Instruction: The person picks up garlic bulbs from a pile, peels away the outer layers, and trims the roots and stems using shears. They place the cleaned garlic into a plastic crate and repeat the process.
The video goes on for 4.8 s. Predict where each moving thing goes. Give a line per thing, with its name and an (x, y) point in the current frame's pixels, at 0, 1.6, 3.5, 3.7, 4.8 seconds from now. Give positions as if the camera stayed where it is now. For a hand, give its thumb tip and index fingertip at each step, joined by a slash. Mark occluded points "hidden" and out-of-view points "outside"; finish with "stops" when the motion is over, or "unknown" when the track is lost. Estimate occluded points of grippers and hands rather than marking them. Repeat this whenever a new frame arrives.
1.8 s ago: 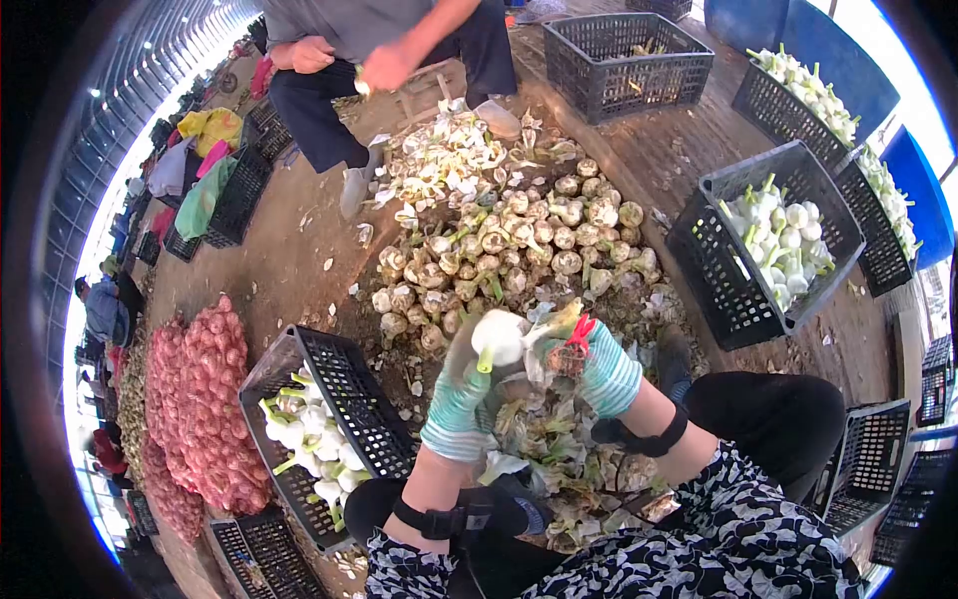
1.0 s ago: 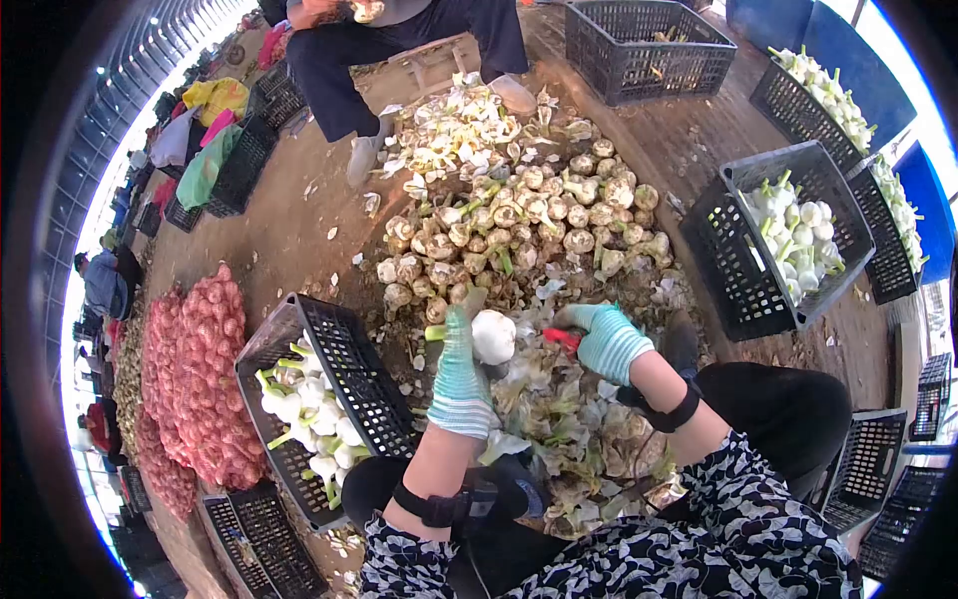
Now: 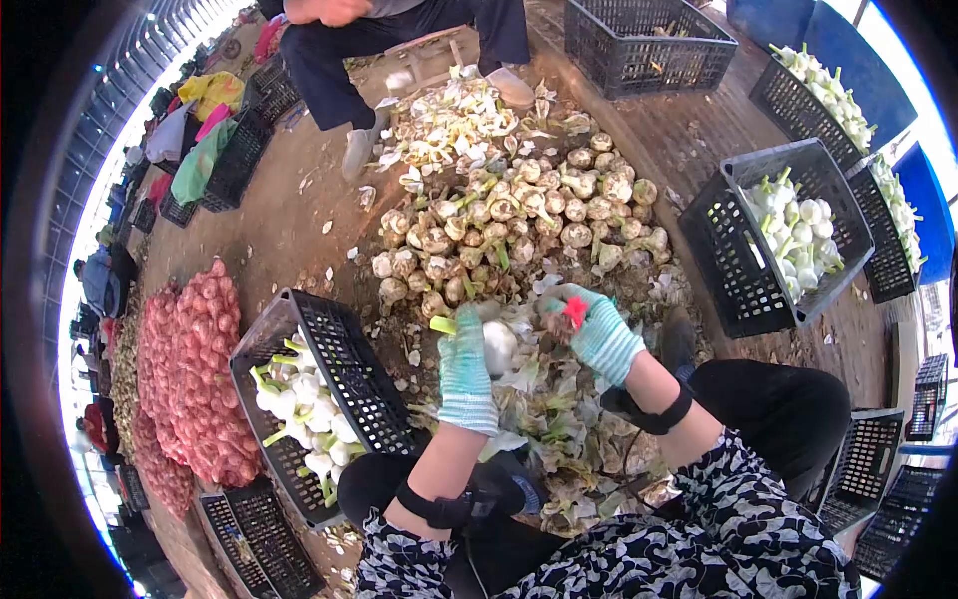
small cutting tool with red ribbon: (570, 314) (542, 379) (562, 318) (543, 320) (565, 357)
garlic bulb with green stem: hidden hidden (494, 307) (500, 316) (509, 328)
left hand: (463, 311)/(490, 313) (455, 320)/(455, 294) (492, 320)/(476, 292) (530, 337)/(473, 292) (521, 346)/(507, 302)
right hand: (560, 291)/(550, 295) (521, 356)/(522, 326) (547, 288)/(524, 285) (556, 277)/(523, 279) (551, 345)/(553, 322)

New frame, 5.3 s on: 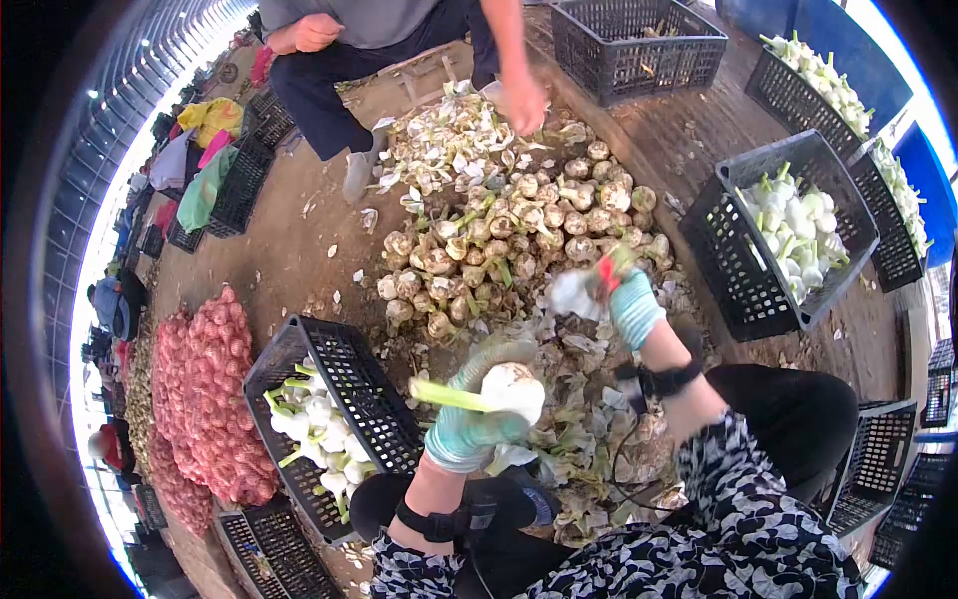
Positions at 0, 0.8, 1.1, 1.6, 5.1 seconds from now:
small cutting tool with red ribbon: (605, 276) (541, 387) (529, 351) (548, 341) (571, 331)
garlic bulb with green stem: (509, 392) (500, 360) (459, 385) (520, 349) hidden
left hand: (521, 416)/(521, 349) (509, 374)/(488, 323) (433, 356)/(431, 323) (455, 330)/(445, 314) (488, 398)/(515, 331)
right hand: (577, 305)/(562, 297) (523, 381)/(526, 360) (533, 355)/(534, 334) (532, 329)/(519, 315) (577, 328)/(570, 294)

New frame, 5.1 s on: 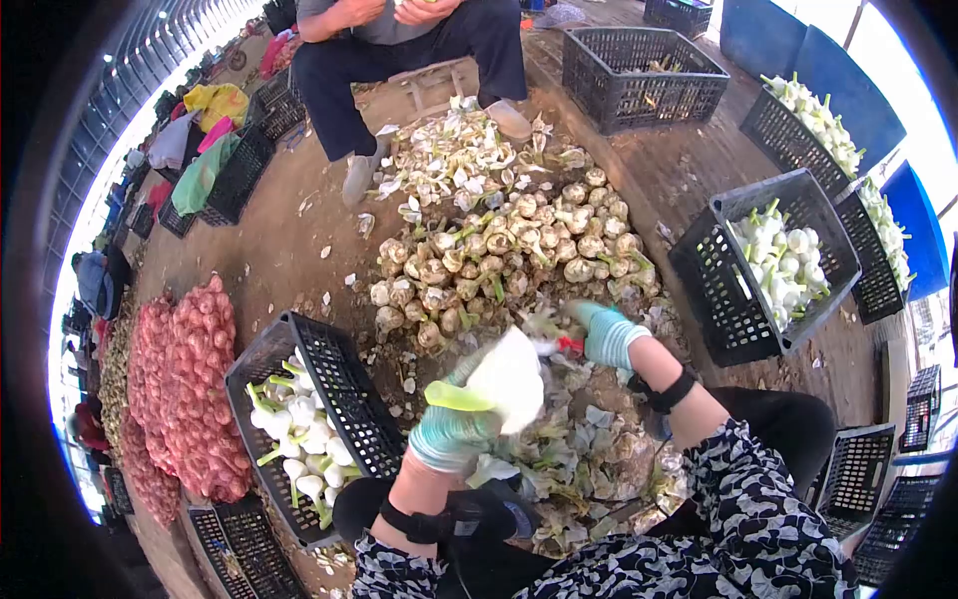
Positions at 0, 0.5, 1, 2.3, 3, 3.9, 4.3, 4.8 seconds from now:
small cutting tool with red ribbon: (566, 346) (490, 431) (547, 377) (607, 266) (545, 339) (540, 367) (582, 350) (572, 341)
garlic bulb with green stem: (501, 385) (471, 361) (448, 382) hidden hidden hidden hidden hidden
garlic bulb with green stem: hidden hidden hidden (568, 247) (491, 351) (479, 348) (493, 357) (509, 374)
left hand: (501, 397)/(522, 339) (431, 341)/(455, 325) (428, 342)/(443, 333) (471, 330)/(460, 318) (527, 375)/(467, 316) (468, 344)/(472, 325) (487, 360)/(494, 327) (523, 396)/(495, 331)
right hand: (572, 343)/(567, 311) (479, 400)/(490, 367) (513, 389)/(505, 326) (600, 272)/(591, 267) (542, 303)/(515, 300) (522, 346)/(516, 334) (554, 341)/(532, 339) (548, 347)/(546, 320)

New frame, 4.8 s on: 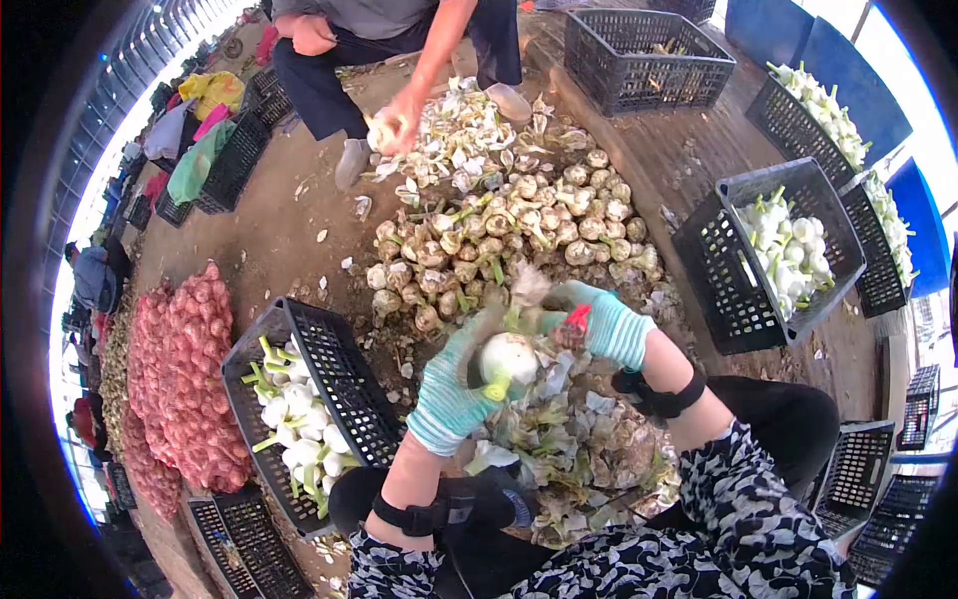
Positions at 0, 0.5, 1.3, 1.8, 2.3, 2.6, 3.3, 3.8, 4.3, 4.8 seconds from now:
small cutting tool with red ribbon: (573, 326) (550, 370) (558, 330) (591, 289) (567, 273) (562, 323) (534, 330) (524, 357) (561, 353) (578, 311)
garlic bulb with green stem: (507, 361) (506, 356) (453, 359) hidden hidden hidden hidden hidden hidden hidden
garlic bulb with green stem: hidden hidden hidden hidden hidden (542, 294) (474, 329) (470, 346) (483, 341) (503, 357)
left hand: (522, 385)/(494, 315) (519, 385)/(498, 323) (420, 318)/(454, 295) (275, 368)/(233, 361) (444, 334)/(427, 305) (472, 323)/(480, 314) (499, 356)/(449, 304) (445, 340)/(457, 311) (488, 360)/(489, 322) (524, 402)/(509, 336)
right hand: (548, 333)/(547, 304) (535, 357)/(533, 334) (547, 312)/(537, 298) (600, 298)/(605, 288) (579, 257)/(576, 240) (559, 298)/(561, 279) (529, 296)/(509, 286) (514, 334)/(507, 310) (537, 341)/(527, 322) (578, 274)/(557, 277)

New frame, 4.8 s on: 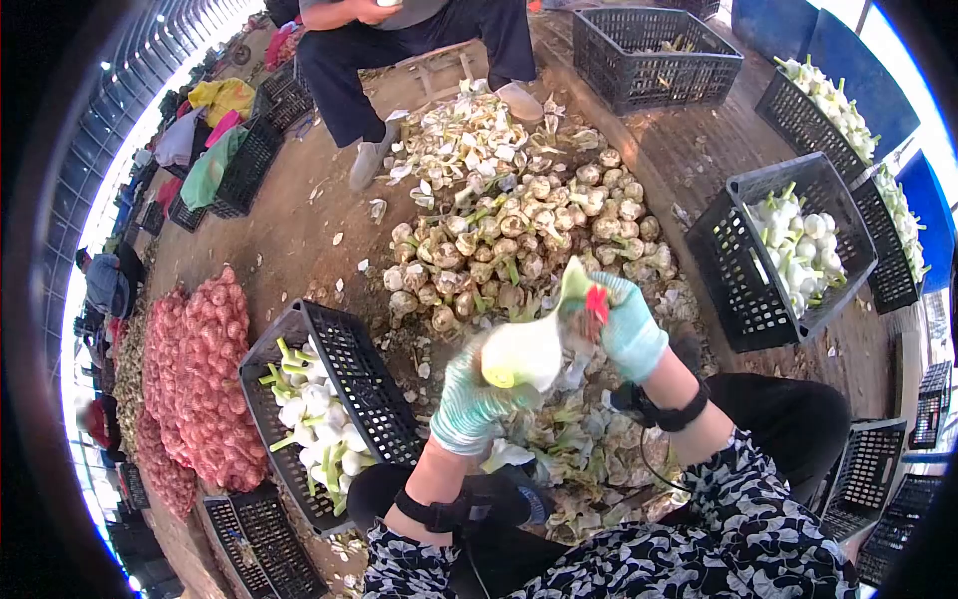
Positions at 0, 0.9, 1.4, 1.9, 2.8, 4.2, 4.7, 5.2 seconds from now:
small cutting tool with red ribbon: (591, 310) (526, 387) (549, 339) (534, 378) (552, 364) (591, 242) (556, 320) (555, 342)
garlic bulb with green stem: (518, 356) (483, 341) (490, 358) (491, 344) (495, 357) hidden hidden hidden
garlic bulb with pale stem: hidden hidden hidden hidden hidden hidden (478, 328) (496, 344)
left hand: (538, 400)/(524, 335) (468, 340)/(473, 314) (470, 347)/(485, 318) (503, 353)/(493, 328) (472, 332)/(479, 311) (462, 333)/(459, 313) (496, 343)/(467, 308) (515, 367)/(473, 316)
right hand: (591, 274)/(571, 277) (550, 304)/(522, 302) (537, 304)/(522, 303) (519, 357)/(535, 340) (553, 324)/(533, 319) (576, 251)/(574, 250) (528, 307)/(512, 300) (556, 295)/(523, 305)

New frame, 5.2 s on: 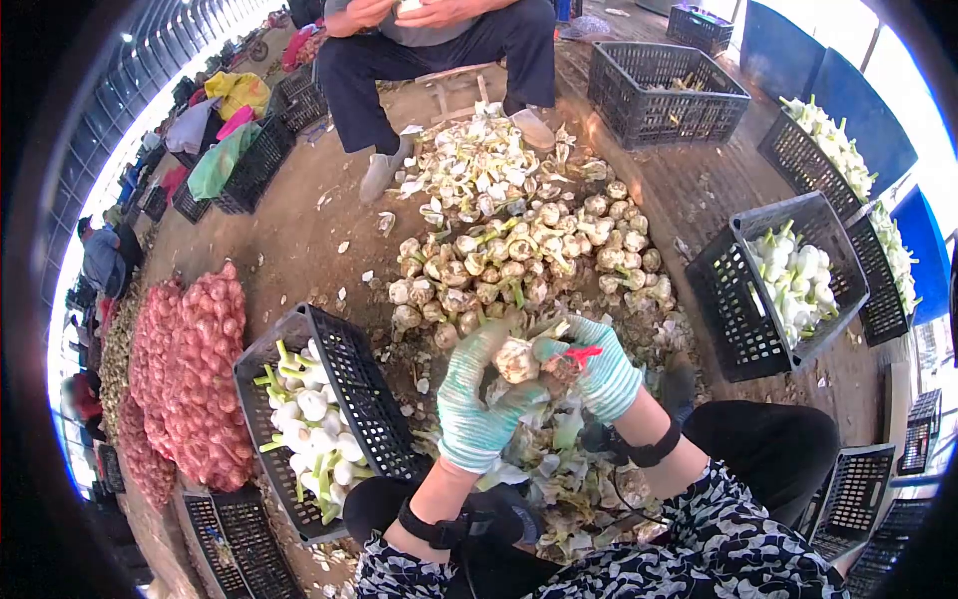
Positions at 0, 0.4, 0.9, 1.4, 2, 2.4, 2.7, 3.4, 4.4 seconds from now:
small cutting tool with red ribbon: (570, 361) (578, 352) (577, 348) (565, 360) (581, 363) (570, 378) (572, 371) (565, 374) (607, 379)
left hand: (536, 382)/(500, 331) (535, 379)/(499, 328) (535, 373)/(503, 325) (513, 358)/(501, 329) (498, 347)/(522, 343) (500, 345)/(519, 341) (495, 346)/(524, 346) (501, 345)/(521, 346) (550, 369)/(512, 319)
right hand: (574, 317)/(542, 325) (554, 343)/(545, 321) (559, 334)/(544, 323) (551, 353)/(542, 339) (567, 343)/(547, 348) (569, 329)/(547, 327) (555, 366)/(544, 337) (559, 349)/(546, 348) (589, 340)/(567, 326)

